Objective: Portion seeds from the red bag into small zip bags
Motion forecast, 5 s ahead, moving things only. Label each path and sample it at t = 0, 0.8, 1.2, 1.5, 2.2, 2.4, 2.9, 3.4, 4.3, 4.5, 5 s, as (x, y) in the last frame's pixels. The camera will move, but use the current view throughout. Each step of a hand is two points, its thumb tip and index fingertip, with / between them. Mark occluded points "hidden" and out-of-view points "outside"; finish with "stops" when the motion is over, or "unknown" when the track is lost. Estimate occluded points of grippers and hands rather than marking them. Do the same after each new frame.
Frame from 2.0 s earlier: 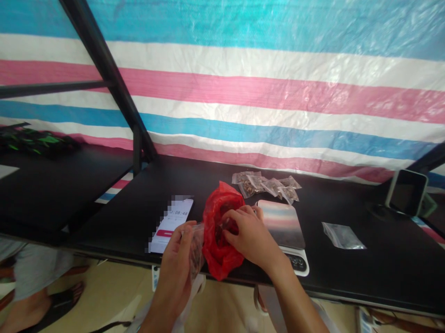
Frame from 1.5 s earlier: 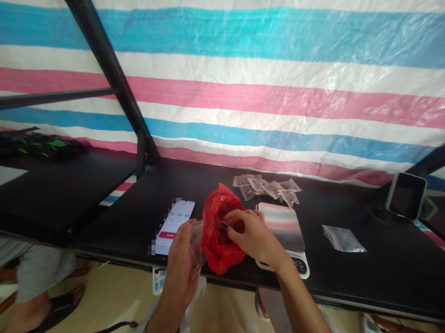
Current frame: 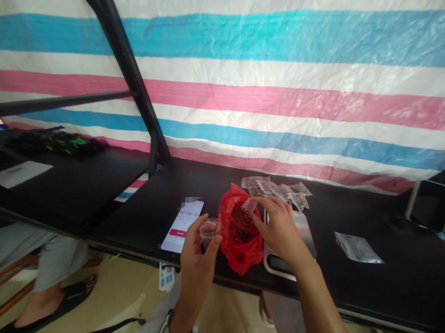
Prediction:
red plastic bag of seeds: (240, 229) (229, 214) (228, 206) (224, 210) (221, 214) (226, 212) (228, 208) (228, 208) (225, 210) (226, 211) (234, 211)
small clear zip bag: (209, 233) (244, 257) (233, 252) (234, 246) (223, 253) (224, 253) (228, 241) (226, 239) (213, 244) (215, 244) (211, 244)
small clear plastic scoop cup: (249, 206) (250, 216) (244, 211) (239, 218) (234, 223) (239, 219) (231, 221) (231, 214) (223, 221) (222, 220) (234, 214)
left hand: (220, 230)/(207, 217) (254, 257)/(247, 241) (242, 248)/(235, 235) (244, 240)/(237, 231) (222, 231)/(219, 227) (227, 232)/(221, 226) (239, 241)/(225, 220) (237, 239)/(224, 222) (214, 228)/(205, 223) (214, 228)/(207, 222) (210, 225)/(203, 221)
right hand: (253, 213)/(246, 203) (251, 221)/(246, 214) (249, 212)/(241, 205) (246, 220)/(238, 212) (238, 224)/(233, 219) (243, 217)/(239, 217) (240, 229)/(232, 214) (240, 220)/(231, 208) (228, 219)/(223, 214) (227, 223)/(222, 215) (236, 215)/(232, 211)

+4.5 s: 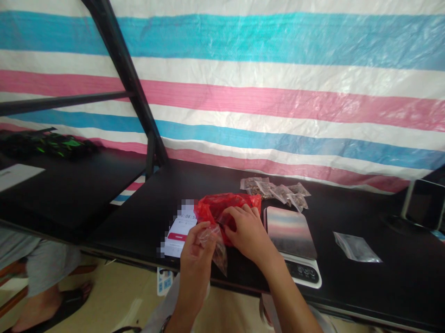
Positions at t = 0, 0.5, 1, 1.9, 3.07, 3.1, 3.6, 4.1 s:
red plastic bag of seeds: (225, 214) (233, 213) (230, 217) (230, 217) (233, 210) (234, 210) (236, 208) (229, 209)
small clear zip bag: (215, 248) (211, 248) (217, 242) (221, 248) (237, 251) (238, 251) (238, 250) (230, 248)
small clear plastic scoop cup: (222, 223) (234, 216) (236, 216) (242, 217) (249, 210) (250, 210) (250, 214) (238, 225)
left hand: (214, 231)/(207, 226) (210, 229)/(202, 224) (227, 240)/(212, 224) (233, 244)/(221, 232) (248, 244)/(240, 233) (248, 244)/(239, 232) (247, 244)/(240, 234) (235, 232)/(228, 227)
right hand: (226, 225)/(222, 217) (235, 217)/(232, 213) (241, 217)/(237, 212) (248, 221)/(238, 216) (257, 215)/(247, 211) (258, 214)/(248, 210) (256, 216)/(249, 212) (242, 228)/(236, 224)

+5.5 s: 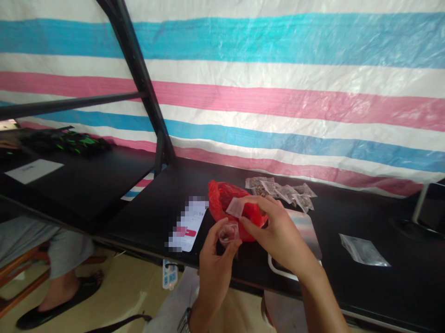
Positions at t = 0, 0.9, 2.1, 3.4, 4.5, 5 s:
red plastic bag of seeds: (234, 209) (234, 206) (234, 218) (235, 215) (230, 202) (227, 208)
small clear zip bag: (229, 237) (222, 238) (220, 235) (222, 231) (225, 233) (224, 234)
small clear plastic scoop cup: (235, 207) (243, 203) (237, 208) (233, 204) (239, 196) (233, 208)
left hand: (236, 235)/(226, 221) (225, 227)/(218, 219) (224, 222)/(218, 216) (229, 231)/(220, 217) (229, 227)/(225, 217) (226, 224)/(223, 217)
right hand: (243, 216)/(236, 206) (245, 206)/(240, 201) (240, 207)/(239, 206) (241, 212)/(233, 201) (245, 199)/(236, 196) (236, 210)/(230, 206)

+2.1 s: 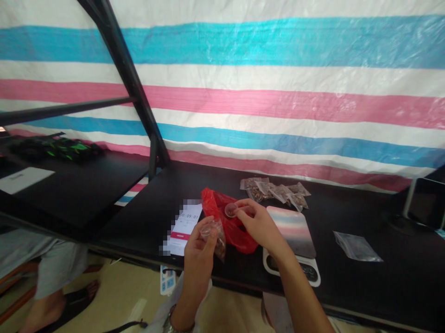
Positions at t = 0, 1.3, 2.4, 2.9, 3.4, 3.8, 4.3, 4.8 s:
red plastic bag of seeds: (228, 220) (228, 217) (224, 204) (222, 210) (225, 211) stops
small clear plastic scoop cup: (231, 210) (226, 206) (234, 198) (227, 210) (226, 212) (220, 224) (230, 211) (230, 219)
left hand: (218, 225)/(212, 219) (223, 233)/(215, 219) (223, 229)/(219, 220) (220, 226)/(218, 219) (226, 231)/(220, 219) (228, 231)/(223, 220) (223, 232)/(219, 221) (224, 238)/(223, 228)
right hand: (234, 208)/(233, 208) (235, 214)/(226, 203) (239, 200)/(231, 197) (231, 212)/(225, 208) (232, 213)/(227, 210) (230, 229)/(217, 221) (236, 215)/(228, 209) (235, 222)/(229, 216)

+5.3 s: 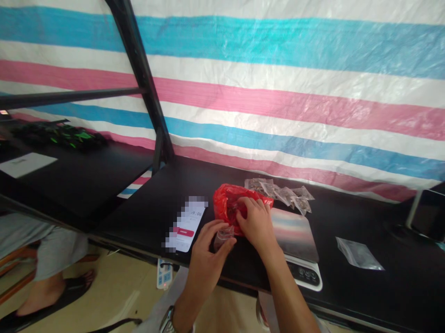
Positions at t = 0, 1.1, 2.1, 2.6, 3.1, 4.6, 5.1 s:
red plastic bag of seeds: (238, 206) (237, 210) (242, 210) (242, 210) (240, 207) (235, 213) (234, 215)
small clear plastic scoop cup: (236, 210) (235, 218) (249, 207) (231, 222) (235, 220) (232, 215) (238, 219)
left hand: (231, 235)/(228, 226) (220, 221)/(217, 217) (238, 233)/(228, 220) (238, 232)/(229, 216) (232, 230)/(223, 218) (226, 220)/(219, 216) (234, 228)/(225, 222)
right hand: (240, 210)/(236, 203) (237, 223)/(232, 219) (253, 207)/(252, 202) (242, 227)/(229, 213) (240, 222)/(233, 216) (234, 218)/(231, 212) (242, 225)/(236, 221)

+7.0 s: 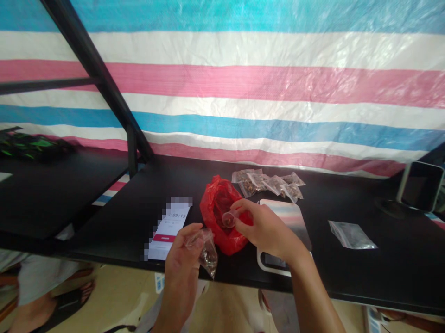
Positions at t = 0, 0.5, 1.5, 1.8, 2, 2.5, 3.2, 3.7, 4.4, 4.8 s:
red plastic bag of seeds: (225, 215) (221, 214) (223, 203) (223, 203) (223, 203) (227, 207) (225, 206) (228, 210) (223, 208) (226, 204)
small clear zip bag: (205, 252) (209, 249) (212, 238) (209, 241) (210, 238) (234, 256) (229, 247) (206, 245) (208, 244) (210, 244)
small clear plastic scoop cup: (229, 219) (227, 218) (214, 219) (211, 223) (212, 218) (241, 206) (236, 211) (234, 223) (219, 214) (231, 204)
left hand: (203, 236)/(199, 227) (210, 237)/(204, 225) (222, 236)/(206, 219) (219, 232)/(207, 217) (220, 233)/(207, 218) (243, 258)/(236, 238) (239, 245)/(234, 231) (214, 242)/(201, 234) (219, 237)/(211, 228) (219, 238)/(212, 228)
right hand: (233, 219)/(229, 213) (230, 224)/(224, 217) (224, 226)/(214, 215) (223, 228)/(206, 219) (225, 223)/(212, 211) (243, 210)/(240, 204) (242, 217)/(234, 207) (239, 233)/(230, 226) (224, 221)/(215, 212) (235, 209)/(229, 201)

